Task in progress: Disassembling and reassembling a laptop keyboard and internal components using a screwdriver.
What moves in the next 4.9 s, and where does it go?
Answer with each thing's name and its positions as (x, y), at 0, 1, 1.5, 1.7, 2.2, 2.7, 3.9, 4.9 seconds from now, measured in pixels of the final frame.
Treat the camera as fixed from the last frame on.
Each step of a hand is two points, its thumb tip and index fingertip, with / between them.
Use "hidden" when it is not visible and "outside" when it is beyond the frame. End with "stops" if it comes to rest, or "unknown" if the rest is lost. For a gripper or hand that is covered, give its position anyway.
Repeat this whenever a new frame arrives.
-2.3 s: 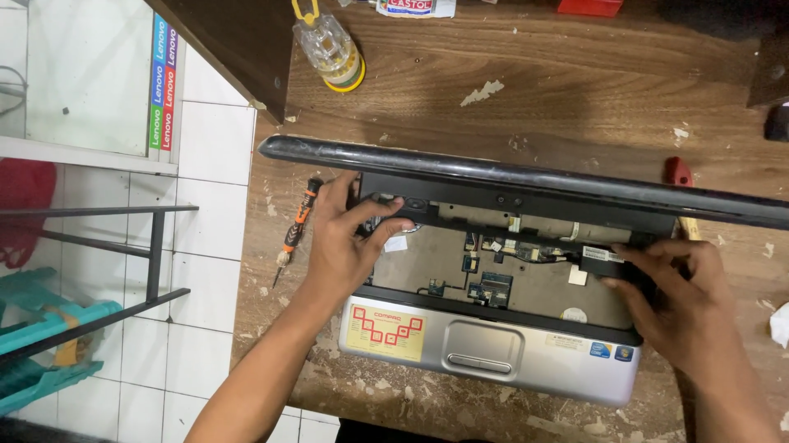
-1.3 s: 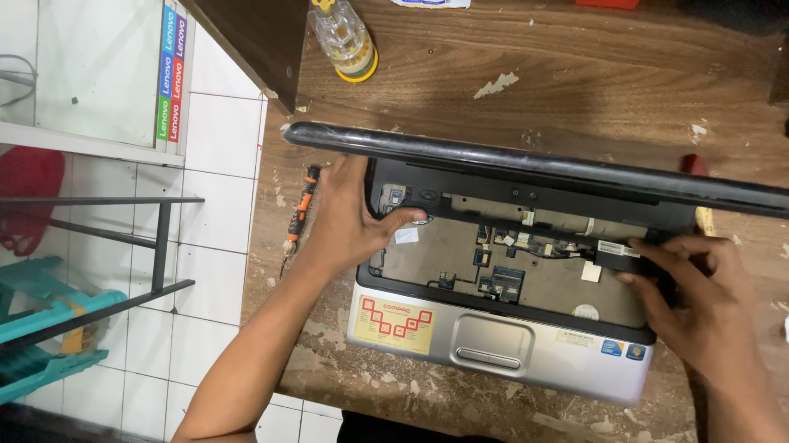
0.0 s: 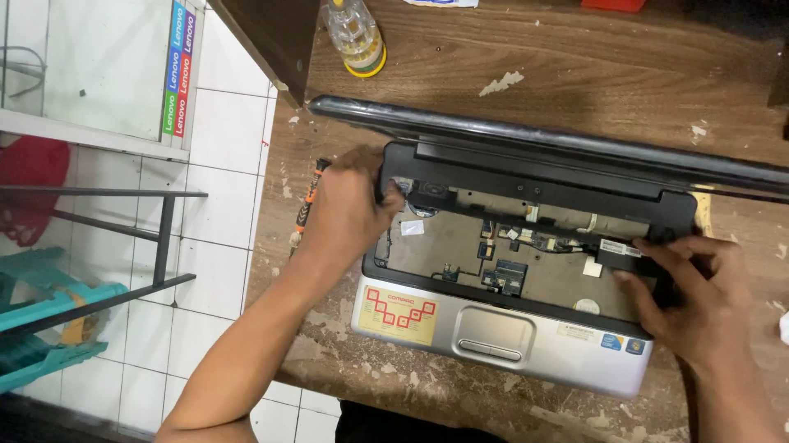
long black laptop speaker bar with white label: (530, 225) (537, 232) (529, 229) (531, 230) (534, 229) (534, 226) (549, 228) (535, 220)
left hand: (384, 187)/(385, 183) (388, 192)/(384, 168) (411, 198)/(390, 134) (430, 209)/(402, 125) (421, 209)/(400, 141) (424, 208)/(395, 129) (411, 192)/(393, 188) (434, 211)/(433, 191)
right hand: (620, 278)/(644, 245) (439, 207)/(433, 200) (432, 209)/(436, 196) (429, 207)/(438, 195) (436, 210)/(442, 198) (446, 207)/(440, 200) (470, 217)/(468, 209) (610, 273)/(626, 233)

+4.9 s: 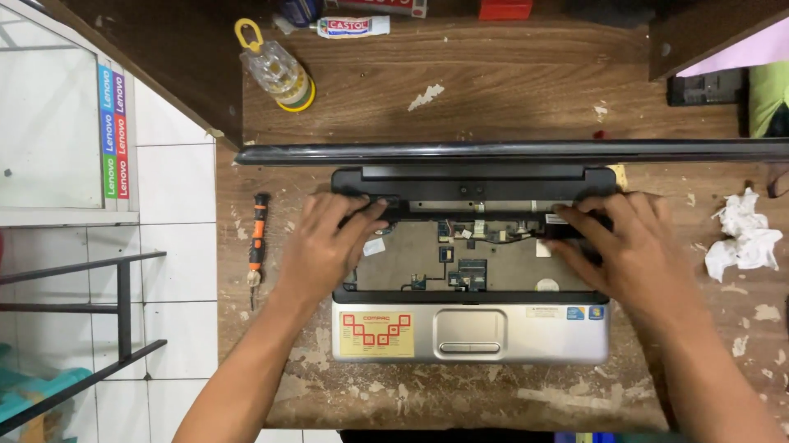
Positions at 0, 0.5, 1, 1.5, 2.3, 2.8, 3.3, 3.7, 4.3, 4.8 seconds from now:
long black laptop speaker bar with white label: (478, 215) (482, 233) (483, 228) (473, 236) (492, 225) (492, 225) (498, 233) (497, 228) (492, 237) (487, 227)
left hand: (385, 225)/(379, 207) (387, 238)/(377, 220) (385, 242)/(374, 232) (381, 239)/(340, 198) (385, 233)/(347, 184) (388, 238)/(351, 190) (386, 231)/(355, 192) (385, 224)/(344, 172) (383, 221)/(347, 190) (383, 213)/(349, 188)
right hand: (555, 250)/(559, 211) (559, 274)/(563, 234) (569, 269)/(597, 224) (575, 279)/(583, 243) (599, 251)/(603, 218) (602, 245)/(608, 221) (597, 268)/(613, 237) (596, 262)/(598, 230) (594, 284)/(600, 242) (574, 254)/(591, 221)

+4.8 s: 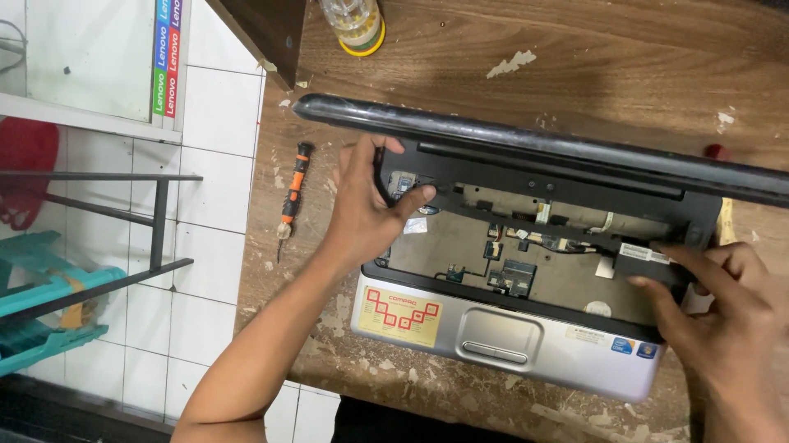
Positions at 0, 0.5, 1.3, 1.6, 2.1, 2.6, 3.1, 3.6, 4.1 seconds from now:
long black laptop speaker bar with white label: (549, 230) (547, 237) (555, 257) (555, 257) (549, 258) (553, 226) (548, 262) (549, 233) (513, 217)
left hand: (433, 190)/(401, 155) (467, 210)/(433, 145) (509, 179)/(527, 185) (528, 180)/(525, 193) (525, 179)/(525, 192) (540, 196)/(543, 187) (387, 270)/(374, 245) (387, 228)/(372, 207) (398, 231)/(392, 206)
right hand: (637, 278)/(669, 247) (626, 299)/(656, 260) (681, 240)/(707, 221) (681, 244)/(693, 243) (587, 305)/(611, 260) (599, 251)/(592, 236) (637, 266)/(628, 259) (644, 258)/(644, 241) (602, 236)/(598, 224)

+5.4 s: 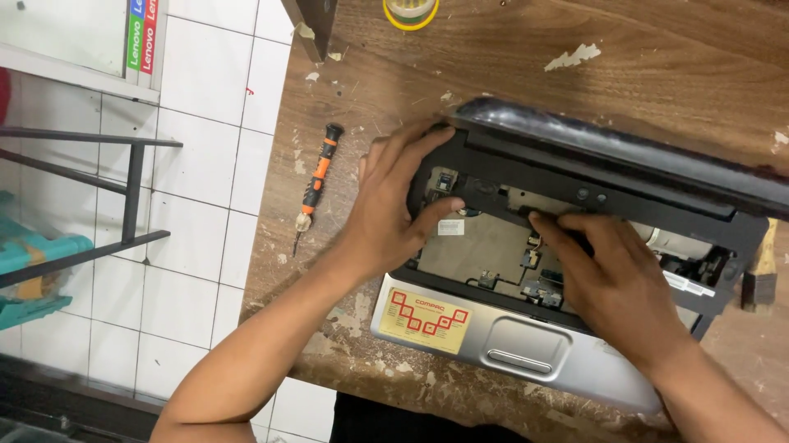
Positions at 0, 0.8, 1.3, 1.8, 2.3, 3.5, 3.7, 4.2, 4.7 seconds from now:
long black laptop speaker bar with white label: (582, 236) (611, 231) (606, 233) (596, 225) stops
left hand: (463, 199)/(449, 132) (475, 214)/(482, 175) (479, 207)/(461, 169) (475, 197)/(452, 162) (483, 201)/(440, 115) (490, 193)/(452, 96) (488, 197)/(451, 91) (486, 191)/(445, 84) (489, 189)/(441, 82)
right hand: (583, 244)/(538, 218) (583, 243)/(516, 208) (505, 236)/(507, 205) (499, 212)/(504, 202) (506, 216)/(515, 209) (509, 197)/(503, 188) (505, 205)/(501, 195) (506, 196)/(511, 185) (506, 194)/(510, 187)

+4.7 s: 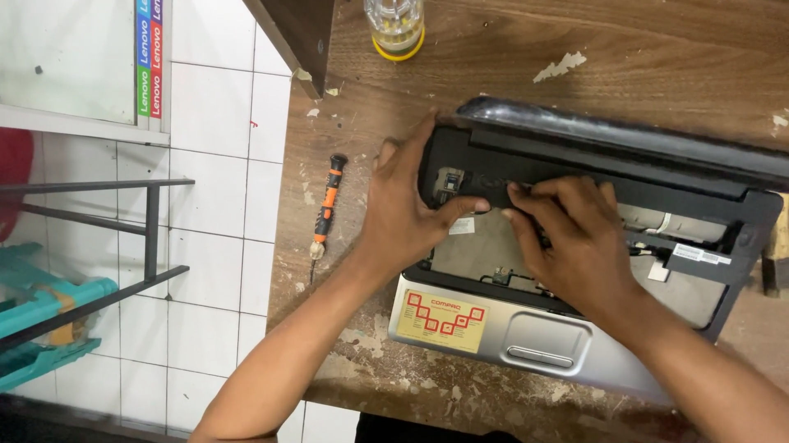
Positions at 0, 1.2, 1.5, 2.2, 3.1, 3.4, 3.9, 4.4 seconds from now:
long black laptop speaker bar with white label: (598, 226) (592, 227) (592, 250) (593, 332) (593, 332) (593, 332) (595, 338) (623, 307)
left hand: (491, 204)/(434, 109) (457, 202)/(434, 124) (434, 188)/(437, 128) (428, 232)/(416, 216) (433, 225)/(419, 215) (429, 229)/(418, 218) (426, 256)/(407, 222) (467, 281)/(454, 254)
right hand: (509, 207)/(512, 200) (511, 213)/(516, 197) (508, 241)/(512, 210) (483, 221)/(480, 218) (473, 221)/(485, 214) (470, 223)/(480, 209) (529, 364)/(521, 311) (557, 303)/(556, 279)

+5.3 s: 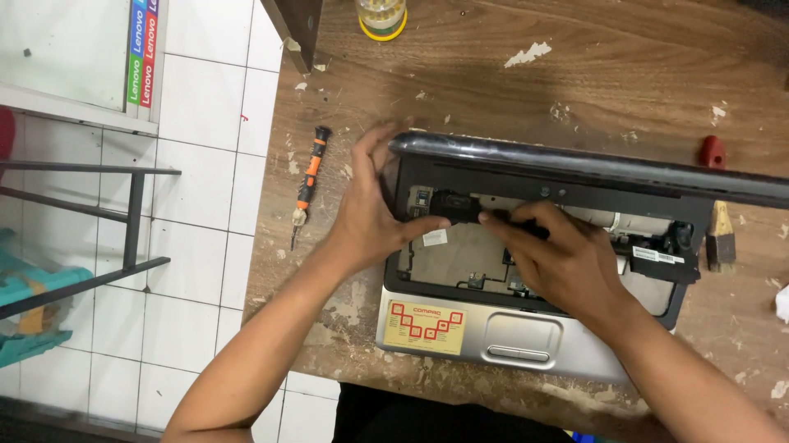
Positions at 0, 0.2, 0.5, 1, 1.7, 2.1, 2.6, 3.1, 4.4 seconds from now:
left hand: (452, 223)/(394, 128) (450, 224)/(415, 125) (449, 226)/(416, 126) (447, 219)/(415, 128) (477, 216)/(461, 135) (435, 214)/(428, 134) (443, 218)/(430, 140) (459, 222)/(433, 139) (459, 219)/(431, 130)
right hand: (517, 226)/(486, 218) (516, 222)/(483, 217) (522, 222)/(485, 216) (520, 226)/(484, 215) (518, 250)/(489, 232) (507, 232)/(496, 221) (487, 229)/(489, 218) (484, 224)/(486, 218) (515, 200)/(493, 191)

